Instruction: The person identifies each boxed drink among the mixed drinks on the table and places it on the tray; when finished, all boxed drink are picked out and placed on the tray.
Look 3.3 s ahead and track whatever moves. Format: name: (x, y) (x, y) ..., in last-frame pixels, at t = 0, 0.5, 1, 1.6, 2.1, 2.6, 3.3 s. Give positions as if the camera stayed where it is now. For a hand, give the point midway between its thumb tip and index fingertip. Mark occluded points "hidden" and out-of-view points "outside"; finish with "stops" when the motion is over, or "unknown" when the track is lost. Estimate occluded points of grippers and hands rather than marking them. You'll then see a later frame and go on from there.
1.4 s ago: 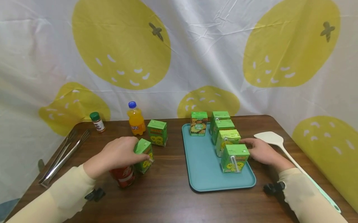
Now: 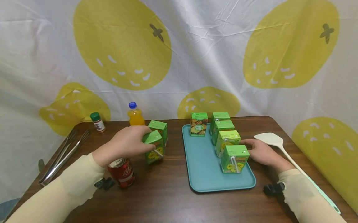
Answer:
green drink carton with straw: (153, 147) (173, 136) (188, 131) (198, 134) (200, 135) stops
left hand: (155, 142) (174, 133) (190, 128) (201, 127) (203, 128) (205, 131) (200, 127)

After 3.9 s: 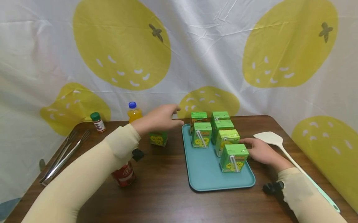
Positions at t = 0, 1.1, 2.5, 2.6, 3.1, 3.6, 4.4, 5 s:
green drink carton with yellow flowers: (158, 137) (158, 137) (159, 133) (159, 133) (160, 131) (163, 123) (181, 126) (196, 140)
left hand: (184, 116) (169, 126) (164, 130) (164, 130) (164, 127) (168, 118) (186, 121) (202, 131)

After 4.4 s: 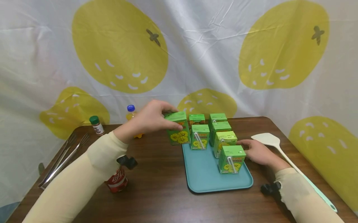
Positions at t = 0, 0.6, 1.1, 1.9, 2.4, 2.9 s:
green drink carton with yellow flowers: (178, 128) (193, 142) (201, 150) (205, 156) stops
left hand: (183, 123) (199, 133) (207, 142) (210, 148) stops

